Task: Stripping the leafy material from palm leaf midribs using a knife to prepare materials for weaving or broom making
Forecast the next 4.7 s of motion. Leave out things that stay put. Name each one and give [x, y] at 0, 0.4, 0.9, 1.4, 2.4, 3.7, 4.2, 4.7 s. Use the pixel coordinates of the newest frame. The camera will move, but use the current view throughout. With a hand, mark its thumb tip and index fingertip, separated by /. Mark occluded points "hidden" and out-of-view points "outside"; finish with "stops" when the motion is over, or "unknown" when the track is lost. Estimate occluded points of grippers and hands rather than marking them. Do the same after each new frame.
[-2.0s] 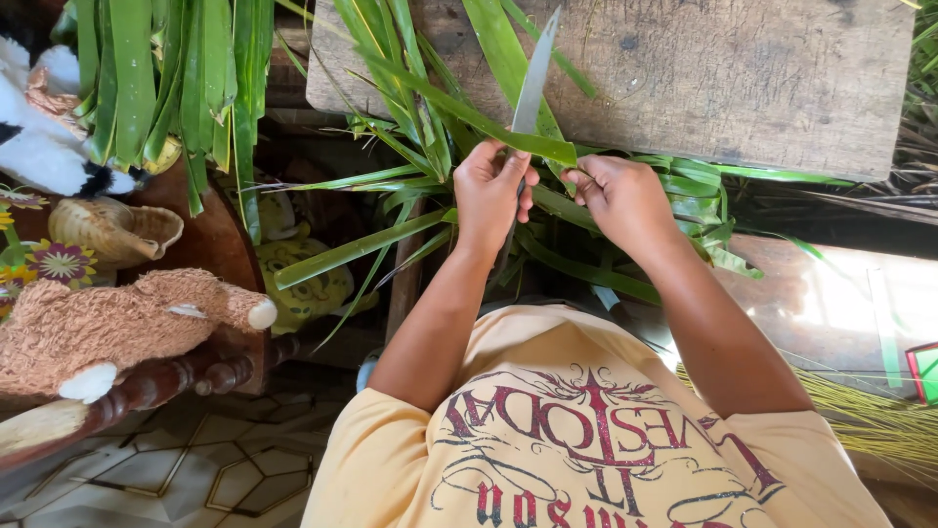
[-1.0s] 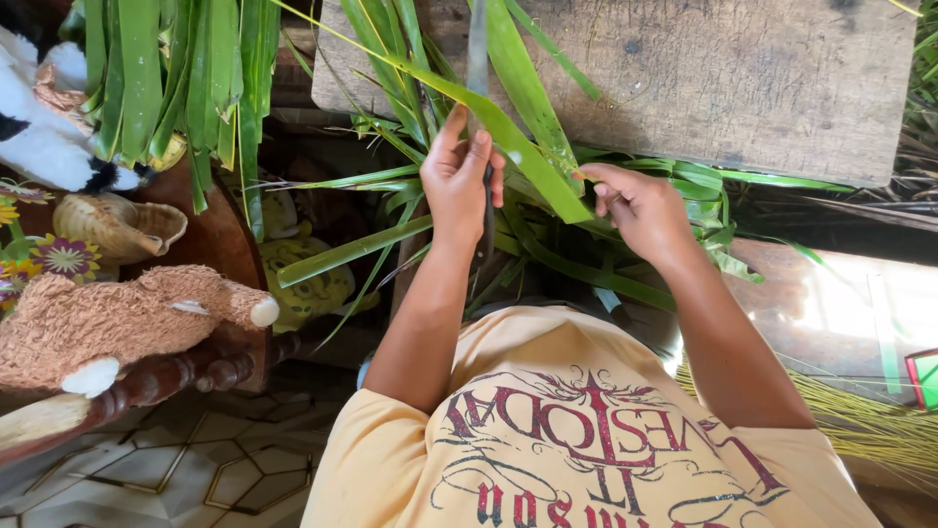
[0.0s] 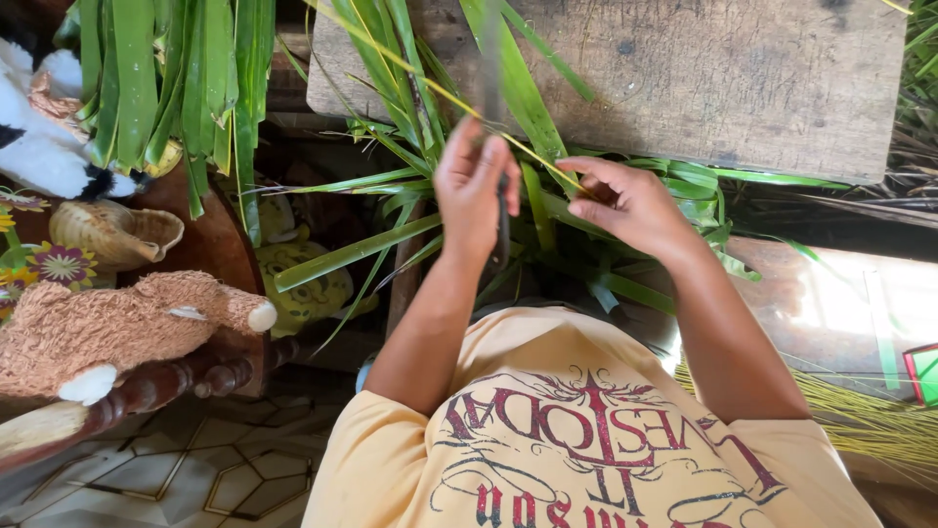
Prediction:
long knife with black handle: [494, 114] [555, 151] [558, 152] [581, 179] [532, 130] [515, 115] [579, 173] [508, 127]
palm leaf midrib: [437, 88] [469, 86] [446, 77] [460, 76] [463, 89] [461, 82] [508, 71] [469, 91]
left hand: [498, 142]/[487, 108] [553, 175]/[547, 130] [556, 174]/[548, 130] [576, 193]/[576, 162] [527, 155]/[534, 145] [514, 136]/[521, 122] [576, 193]/[575, 145] [508, 149]/[495, 111]
right hand: [573, 208]/[562, 165] [591, 192]/[581, 185] [595, 178]/[580, 159] [600, 171]/[601, 186] [573, 195]/[572, 184] [588, 194]/[580, 207] [601, 171]/[582, 184] [601, 196]/[586, 207]

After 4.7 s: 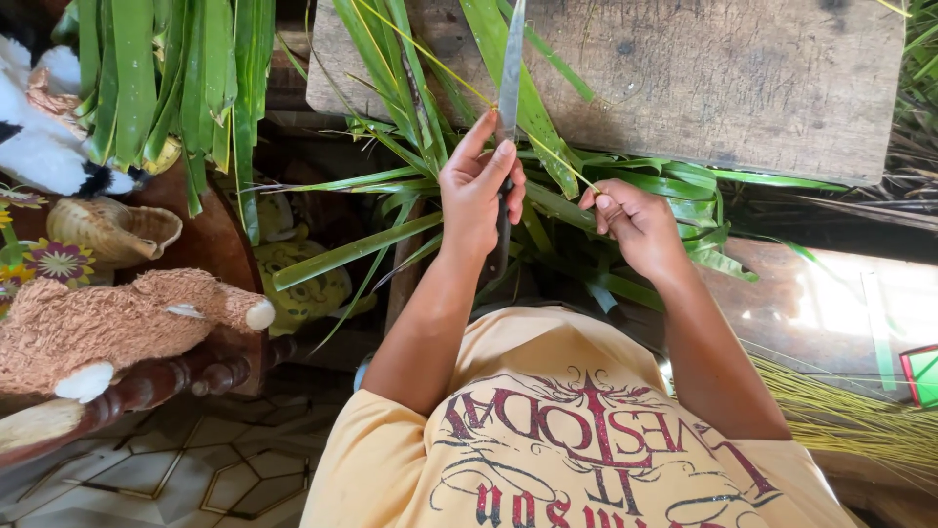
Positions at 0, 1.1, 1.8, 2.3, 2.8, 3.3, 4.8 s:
long knife with black handle: [507, 125] [562, 160] [527, 134] [547, 148] [554, 152] [563, 160] [562, 148]
palm leaf midrib: [469, 88] [515, 87] [485, 87] [485, 81] [490, 82] [486, 85] [505, 79]
left hand: [508, 146]/[494, 109] [558, 179]/[556, 134] [527, 156]/[514, 118] [548, 165]/[539, 126] [550, 173]/[543, 130] [563, 182]/[554, 137] [561, 175]/[548, 131]
right hand: [600, 194]/[585, 205] [599, 194]/[588, 207] [582, 201]/[567, 194] [576, 172]/[569, 168] [591, 184]/[584, 177] [597, 177]/[593, 172] [580, 178]/[578, 162]

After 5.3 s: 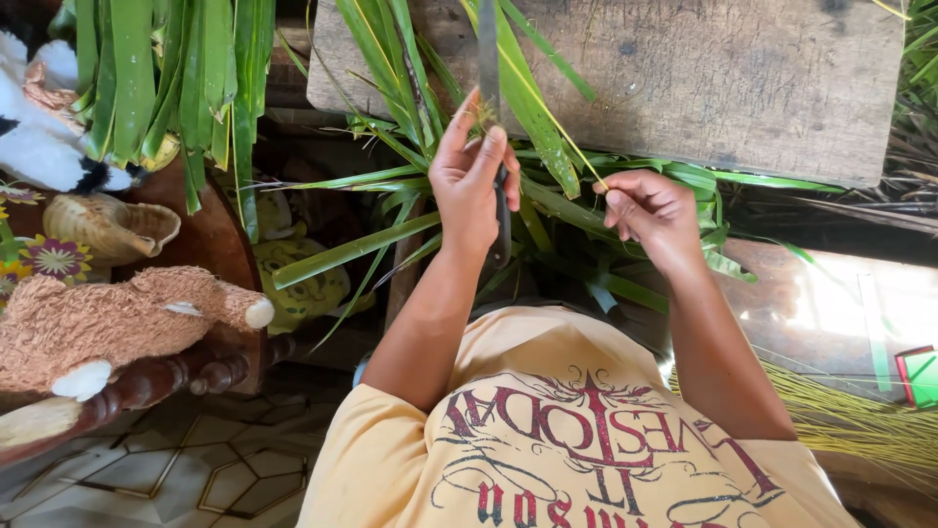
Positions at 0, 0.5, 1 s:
long knife with black handle: [491, 114] [572, 158] [600, 166]
palm leaf midrib: [528, 85] [513, 79] [755, 86]
left hand: [499, 137]/[478, 91] [567, 184]/[561, 134] [590, 201]/[600, 158]
right hand: [610, 193]/[601, 186] [610, 180]/[598, 177] [766, 64]/[747, 73]

